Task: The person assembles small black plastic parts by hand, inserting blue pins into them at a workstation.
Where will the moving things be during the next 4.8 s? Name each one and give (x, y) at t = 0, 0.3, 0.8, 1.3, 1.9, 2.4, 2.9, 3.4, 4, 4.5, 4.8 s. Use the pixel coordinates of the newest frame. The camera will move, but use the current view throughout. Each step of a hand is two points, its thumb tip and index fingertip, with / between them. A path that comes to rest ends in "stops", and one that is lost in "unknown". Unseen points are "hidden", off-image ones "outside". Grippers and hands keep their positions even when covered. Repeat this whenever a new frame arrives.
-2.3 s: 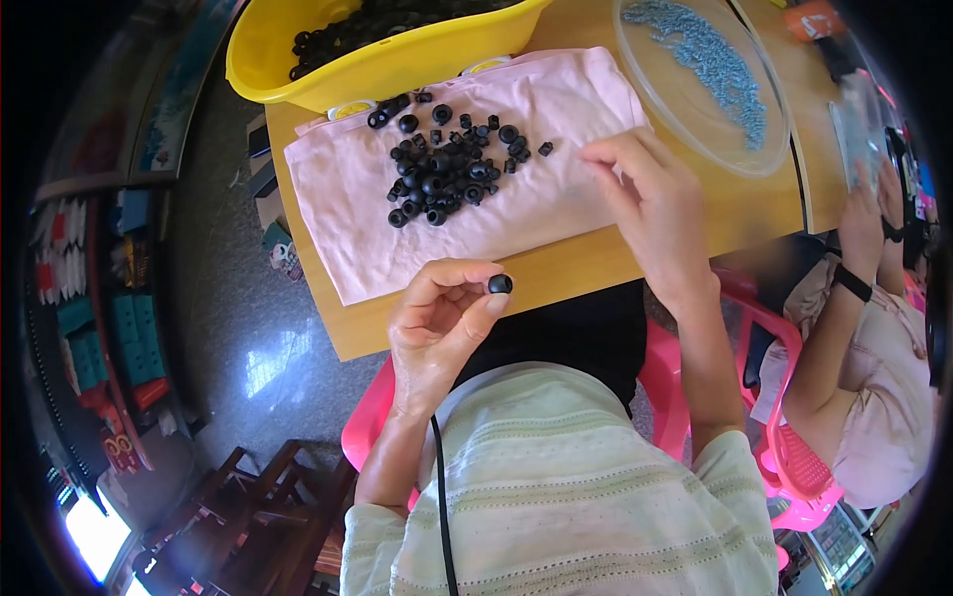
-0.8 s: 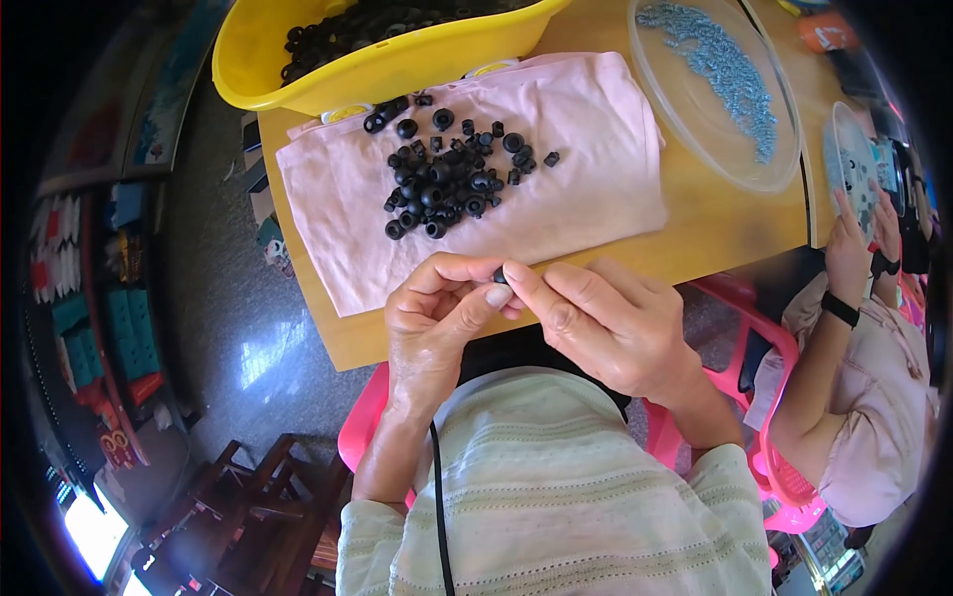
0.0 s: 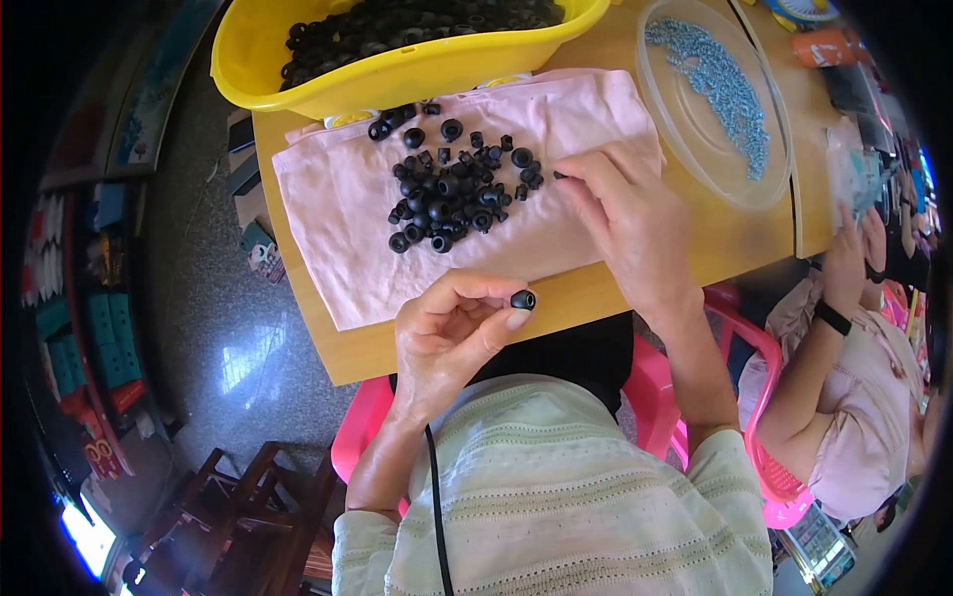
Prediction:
black round plastic shell: (523, 299) (512, 296) (531, 324) (534, 326) (538, 325) (540, 326) (540, 325) (536, 323) (538, 315) (546, 333) (541, 313)
small black plastic plunger: (560, 174) (564, 230) (562, 328) (556, 332) (554, 324) (560, 322) (553, 325) (549, 316) hidden hidden hidden
left hand: (517, 320)/(514, 284) (509, 318)/(504, 285) (521, 343)/(517, 305) (527, 345)/(519, 311) (531, 339)/(517, 308) (524, 333)/(517, 317) (523, 337)/(517, 316) (523, 334)/(516, 316) (524, 330)/(520, 306) (536, 346)/(535, 317) (534, 330)/(534, 300)
right hand: (568, 187)/(569, 171) (578, 243)/(575, 224) (578, 327)/(573, 312) (570, 336)/(565, 320) (566, 325)/(563, 313) (570, 327)/(567, 310) (569, 330)/(569, 316) (562, 327)/(556, 304) (551, 327)/(559, 311) (559, 344)/(564, 344) (544, 330)/(558, 301)

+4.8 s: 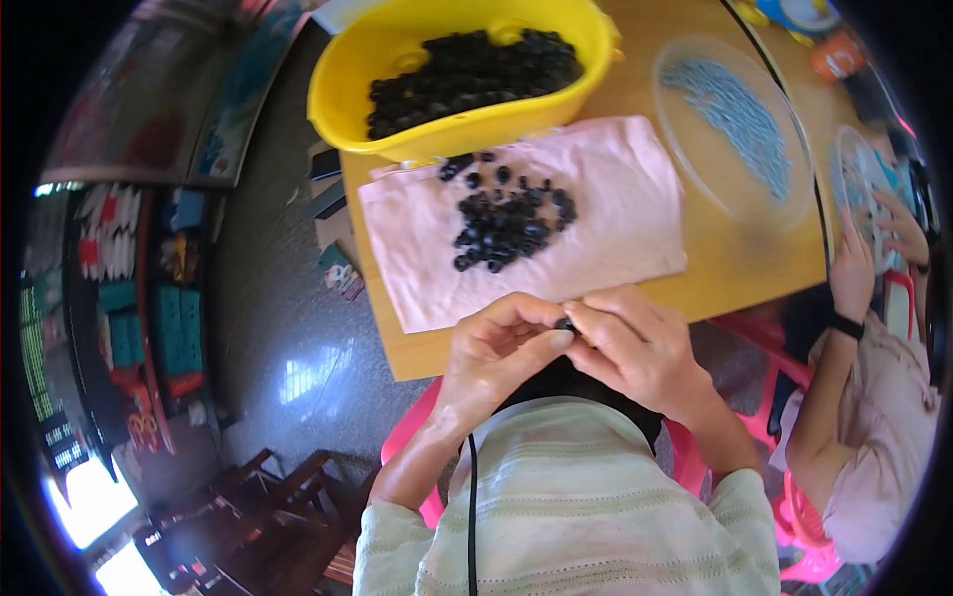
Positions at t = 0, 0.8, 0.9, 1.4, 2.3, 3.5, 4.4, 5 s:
black round plastic shell: (566, 326) (397, 22) (402, 22) (426, 24) (473, 30) hidden hidden hidden
left hand: (560, 341)/(562, 316) (397, 32)/(393, 10) (396, 33)/(392, 10) (452, 56)/(467, 38) (465, 41)/(465, 13) (439, 190)/(435, 174) (437, 196)/(426, 182) (452, 215)/(445, 184)
right hand: (569, 341)/(577, 314) (619, 285)/(618, 263) (627, 281)/(628, 261) (629, 271)/(627, 254) (637, 270)/(636, 254) (654, 256)/(655, 240) (506, 183)/(493, 165) (522, 184)/(499, 166)

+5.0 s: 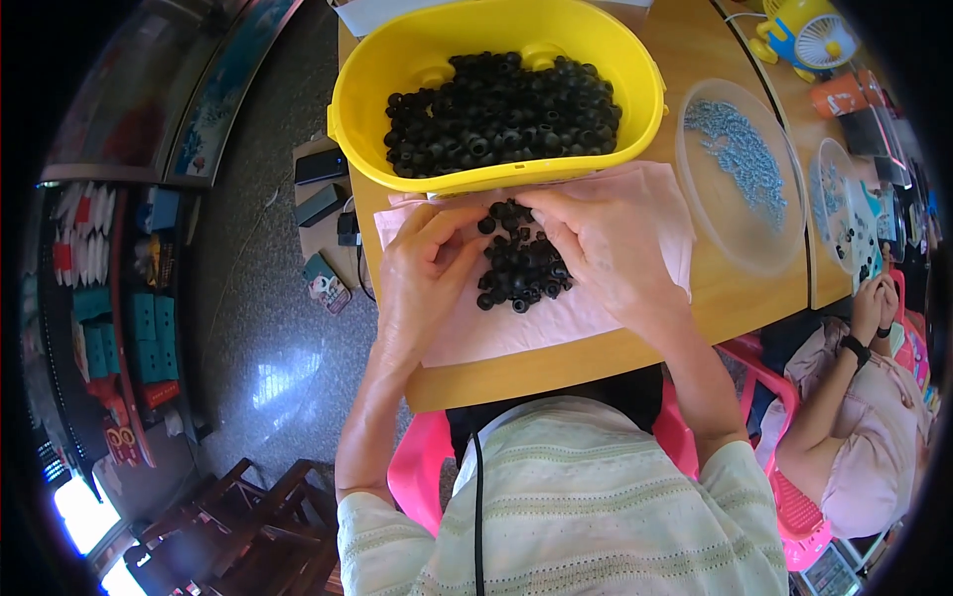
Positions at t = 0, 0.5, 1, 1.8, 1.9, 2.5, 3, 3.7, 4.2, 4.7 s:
black round plastic shell: hidden hidden (492, 246) (575, 315) (580, 318) (587, 354) (611, 364) stops
left hand: (479, 244)/(472, 211) (480, 248)/(485, 220) (487, 263)/(492, 235) (564, 337)/(571, 294) (572, 343)/(582, 298) (586, 369)/(586, 340) (603, 377)/(611, 355) (598, 374)/(603, 353) stops
right hand: (555, 220)/(534, 200) (550, 237)/(532, 217) (603, 254)/(594, 237) (598, 322)/(605, 309) (600, 329)/(607, 317) (681, 268)/(687, 257) (736, 180)/(742, 164) (717, 242)/(723, 230) (725, 199)/(725, 193) (693, 157)/(695, 155)

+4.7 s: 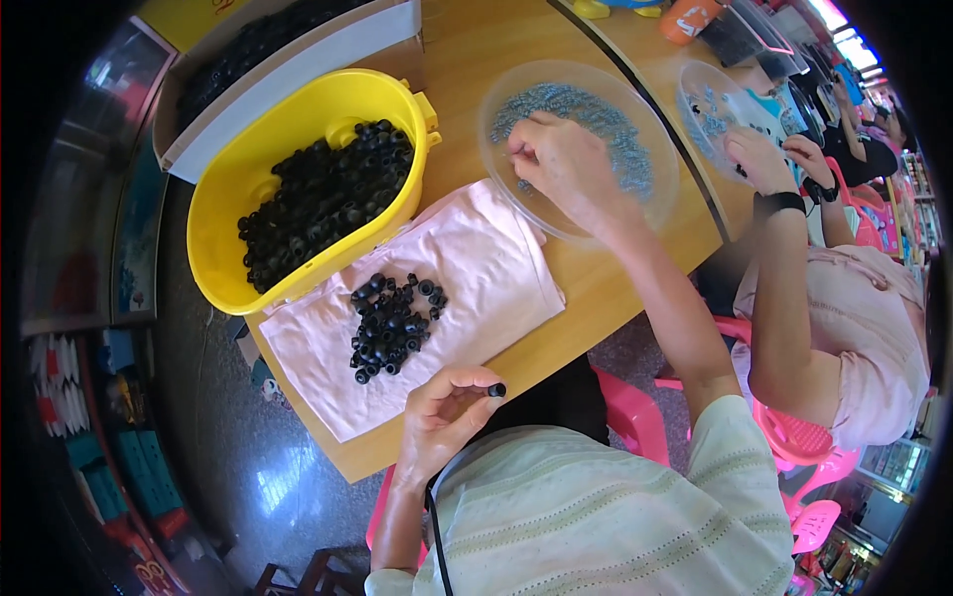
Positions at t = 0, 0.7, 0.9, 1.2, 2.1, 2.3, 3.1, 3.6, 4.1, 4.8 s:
black round plastic shell: (496, 390) (468, 402) (471, 402) (467, 415) (470, 397) (463, 395) (459, 405) (456, 408) (468, 409) (276, 304)
small bluish metal spring: hidden (522, 286) (484, 405) (473, 418) hidden hidden hidden hidden hidden hidden
small black plastic plunger: hidden hidden hidden hidden (432, 331) (443, 342) (467, 402) (459, 402) hidden hidden
left hand: (492, 402)/(492, 379) (467, 416)/(459, 388) (466, 414)/(457, 387) (463, 427)/(454, 404) (467, 411)/(462, 389) (462, 411)/(455, 386) (460, 419)/(445, 397) (453, 420)/(443, 407) (462, 419)/(453, 409) (280, 312)/(260, 290)
right hand: (523, 155)/(525, 152) (534, 288)/(529, 276) (499, 397)/(496, 384) (486, 417)/(477, 407) (454, 327)/(438, 319) (460, 344)/(451, 333) (481, 404)/(470, 391) (474, 418)/(453, 398) (484, 405)/(462, 396) (431, 358)/(433, 339)

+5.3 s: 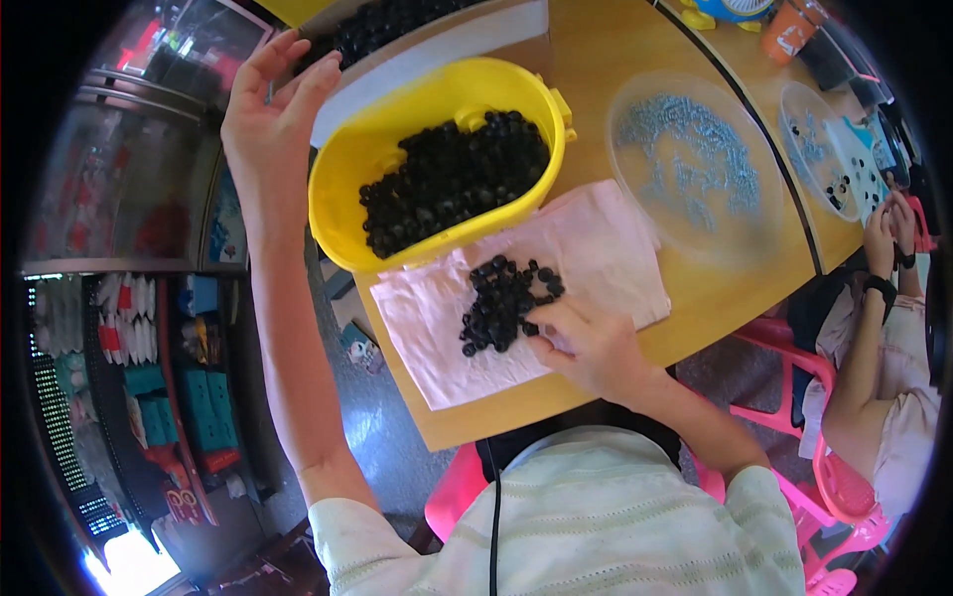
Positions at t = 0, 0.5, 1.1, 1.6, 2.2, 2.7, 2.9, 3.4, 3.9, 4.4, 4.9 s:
black round plastic shell: (530, 328) (561, 394) (558, 397) (507, 376) (562, 394) (576, 395) (577, 396) (581, 390) (582, 404) (573, 400) (563, 390)
small bluish metal spring: hidden hidden hidden hidden hidden hidden hidden (604, 377) (594, 403) hidden hidden
left hand: (330, 63)/(298, 37) (548, 409)/(554, 377) (552, 406)/(546, 383) (504, 388)/(493, 370) (561, 408)/(555, 387) (573, 408)/(568, 387) (574, 408)/(568, 387) (578, 404)/(569, 377) (576, 421)/(574, 396) (572, 415)/(567, 390) (559, 400)/(560, 376)
right hand: (540, 340)/(543, 322) (573, 404)/(564, 376) (579, 397)/(584, 387) (599, 319)/(603, 314) (673, 242)/(679, 235) (653, 199)/(660, 190) (660, 197)/(664, 189) (614, 381)/(622, 370) (604, 407)/(609, 396) (593, 364)/(597, 351) (593, 298)/(585, 287)

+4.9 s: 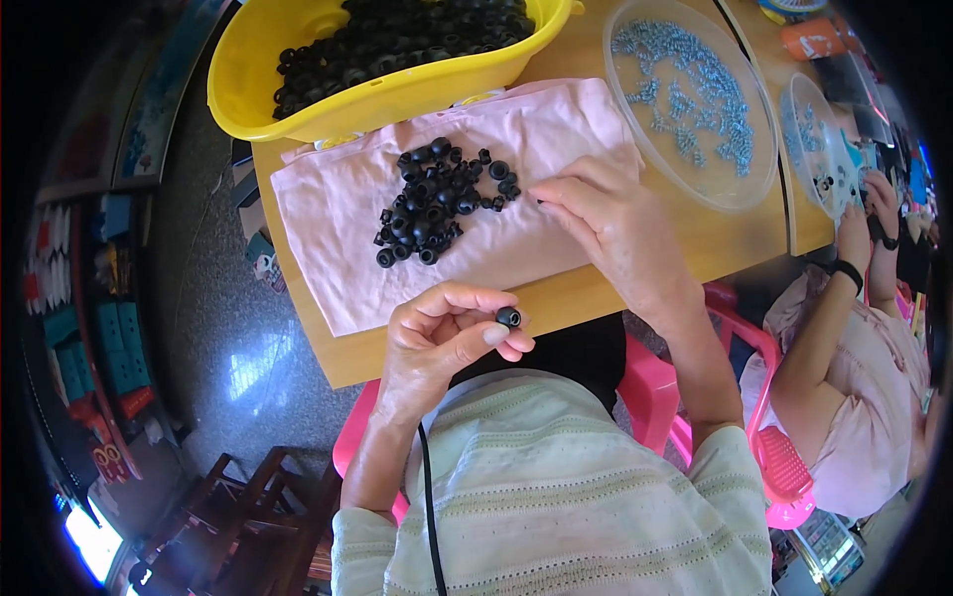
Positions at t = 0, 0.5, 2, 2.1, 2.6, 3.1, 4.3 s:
black round plastic shell: (509, 317) (511, 319) (286, 125) outside hidden hidden hidden
small black plastic plunger: (541, 201) (530, 312) hidden hidden hidden hidden hidden
small black plastic plunger: hidden hidden hidden hidden (515, 207) (542, 211) (541, 214)
left hand: (500, 330)/(504, 300) (502, 331)/(497, 307) (289, 131)/(277, 105) outside unknown
right hand: (554, 210)/(547, 194) (546, 312)/(539, 297) (489, 219)/(490, 192) (490, 215)/(492, 193) (526, 226)/(529, 202) (556, 226)/(561, 210) (660, 132)/(660, 124)

